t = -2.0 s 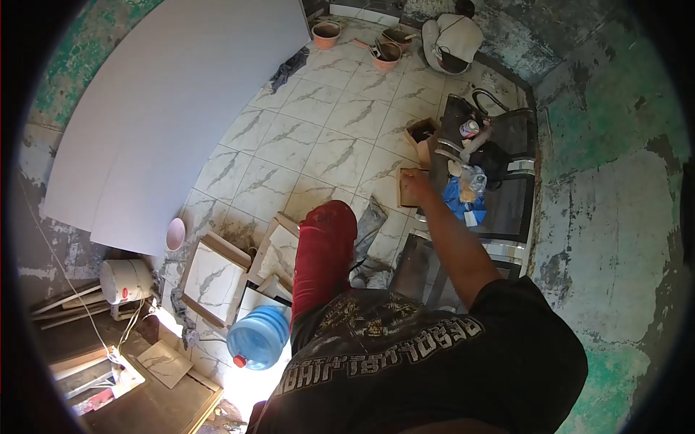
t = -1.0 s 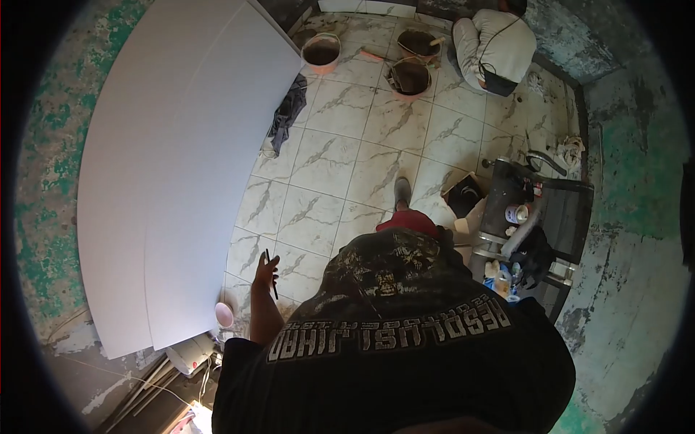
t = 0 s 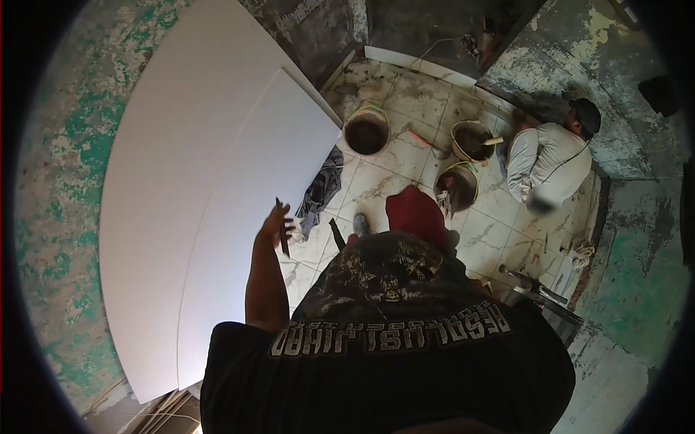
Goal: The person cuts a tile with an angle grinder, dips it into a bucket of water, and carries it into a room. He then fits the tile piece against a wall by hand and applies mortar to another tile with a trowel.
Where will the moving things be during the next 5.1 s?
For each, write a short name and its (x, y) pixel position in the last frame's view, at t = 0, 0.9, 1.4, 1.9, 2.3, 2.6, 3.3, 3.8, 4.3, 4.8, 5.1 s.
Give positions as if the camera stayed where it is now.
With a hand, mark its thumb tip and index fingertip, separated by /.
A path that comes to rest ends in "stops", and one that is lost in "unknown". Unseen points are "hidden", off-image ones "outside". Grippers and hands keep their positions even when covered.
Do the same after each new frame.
small white tile piece with brown back: (282, 227) (355, 198) (359, 157) (360, 118) (356, 118) (390, 49) outside outside outside (376, 37) (368, 48)
left hand: (288, 204)/(285, 207) (354, 173)/(347, 184) (356, 131)/(345, 143) (355, 96)/(349, 104) (322, 111)/(338, 104) (354, 38)/(372, 44) outside/(363, 1) outside (376, 7)/(373, 13) (371, 45)/(370, 48) (363, 56)/(365, 57)
right hand: (461, 272)/(460, 277) (500, 105)/(500, 105) (513, 105)/(514, 109) (505, 114)/(504, 119) (499, 96)/(498, 98) (453, 45)/(445, 38) (410, 2)/(409, 3) outside outside (388, 29)/(389, 30) (375, 41)/(376, 41)

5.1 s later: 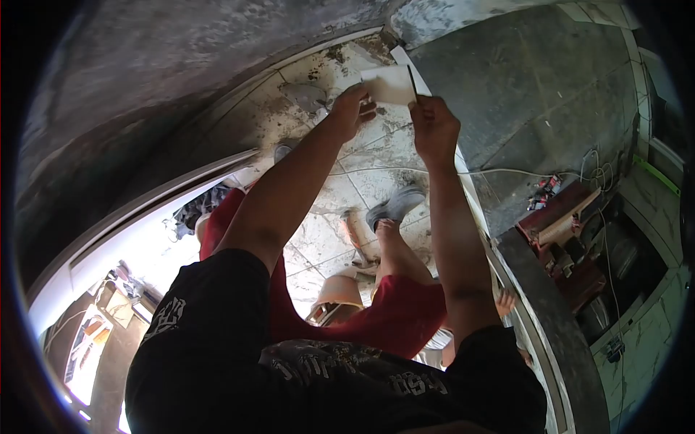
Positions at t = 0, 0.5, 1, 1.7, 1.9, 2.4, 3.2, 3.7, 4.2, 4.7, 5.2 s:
small white tile piece with brown back: (388, 86) (384, 43) (385, 37) stops
left hand: (365, 87)/(371, 88) (375, 44)/(383, 48) (391, 41)/(394, 44) (391, 39)/(393, 40) (393, 39)/(392, 39) (392, 41)/(384, 41) (396, 47)/(383, 35) (394, 49)/(379, 35) (388, 43)/(383, 22) (391, 38)/(385, 22) (373, 41)/(365, 32)
right hand: (413, 103)/(417, 99) (393, 50)/(398, 48) (390, 43)/(395, 42) (389, 41)/(396, 39) (389, 43)/(397, 41) (388, 43)/(396, 44) (391, 38)/(396, 39) (392, 73)/(397, 64) (373, 59)/(392, 48) (372, 58)/(394, 47) (389, 64)/(394, 52)

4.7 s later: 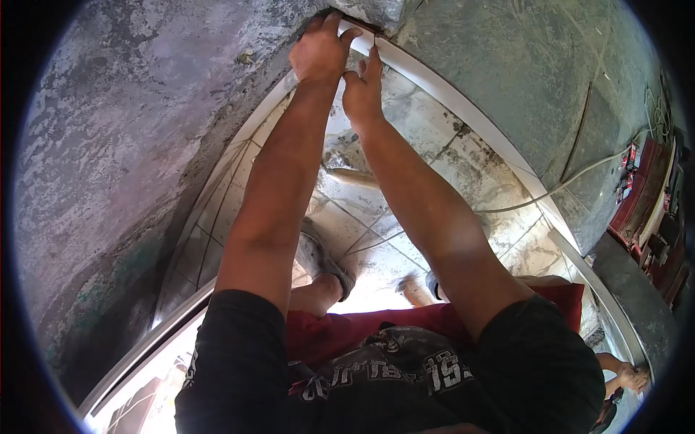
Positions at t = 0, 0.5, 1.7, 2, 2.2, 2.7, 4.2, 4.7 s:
left hand: (357, 33)/(337, 16) (337, 51)/(323, 45) (377, 66)/(363, 47) (376, 60)/(362, 47) (376, 59)/(363, 47) (377, 57)/(363, 45) (366, 48)/(361, 38) (367, 47)/(367, 41)
right hand: (348, 74)/(372, 47) (373, 72)/(372, 52) (382, 53)/(361, 38) (395, 58)/(374, 40) (397, 57)/(375, 38) (399, 56)/(368, 41) (376, 47)/(385, 37) (369, 38)/(385, 36)

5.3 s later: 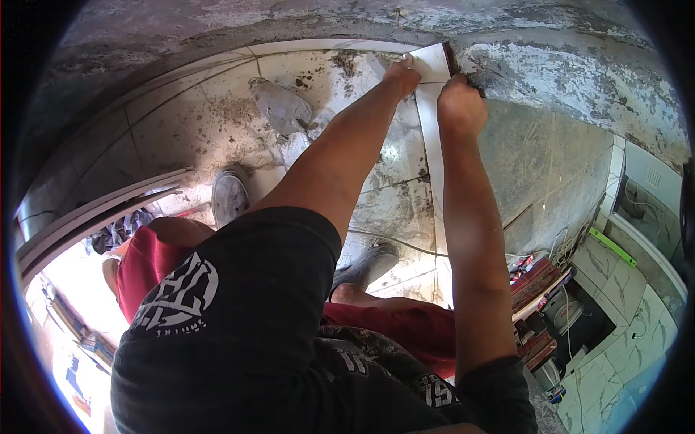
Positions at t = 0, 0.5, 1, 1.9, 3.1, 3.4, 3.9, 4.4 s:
small white tile piece with brown back: (429, 64) (426, 63) (426, 64) (426, 64) (427, 64) (423, 62) (472, 140) (516, 254)
left hand: (415, 86)/(408, 84) (415, 77)/(417, 78) (416, 102)/(419, 86) (428, 110)/(414, 87) (410, 91)/(414, 74) (407, 67)/(410, 74) (441, 108)/(449, 118) (535, 250)/(520, 257)
right hand: (453, 82)/(456, 90) (455, 85)/(457, 89) (453, 87)/(455, 91) (455, 91)/(456, 93) (451, 83)/(454, 86) (440, 80)/(442, 85) (471, 192)/(456, 182) (461, 413)/(462, 403)

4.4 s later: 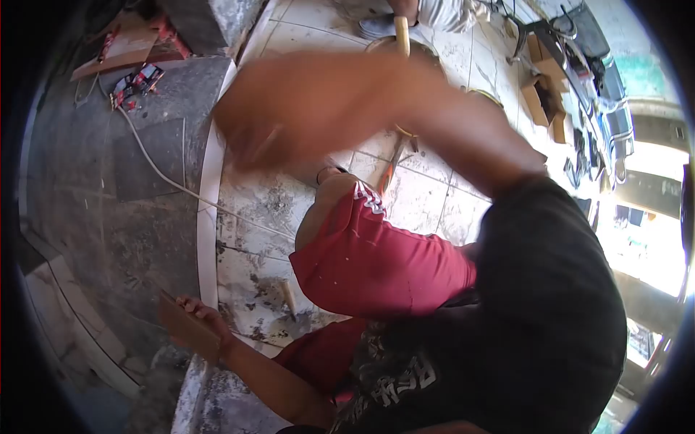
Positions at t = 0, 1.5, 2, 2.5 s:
small white tile piece with brown back: (189, 327) (187, 362) (249, 414) (233, 415)
metal trowel with wooden handle: (293, 318) (293, 318) (301, 321) (284, 284)
left hand: (176, 334)/(171, 301) (169, 379)/(159, 341) outside/(223, 414) outside/(208, 409)
right hand: (264, 181)/(252, 158) (384, 117)/(378, 118) (285, 309)/(284, 308) (276, 267)/(259, 267)

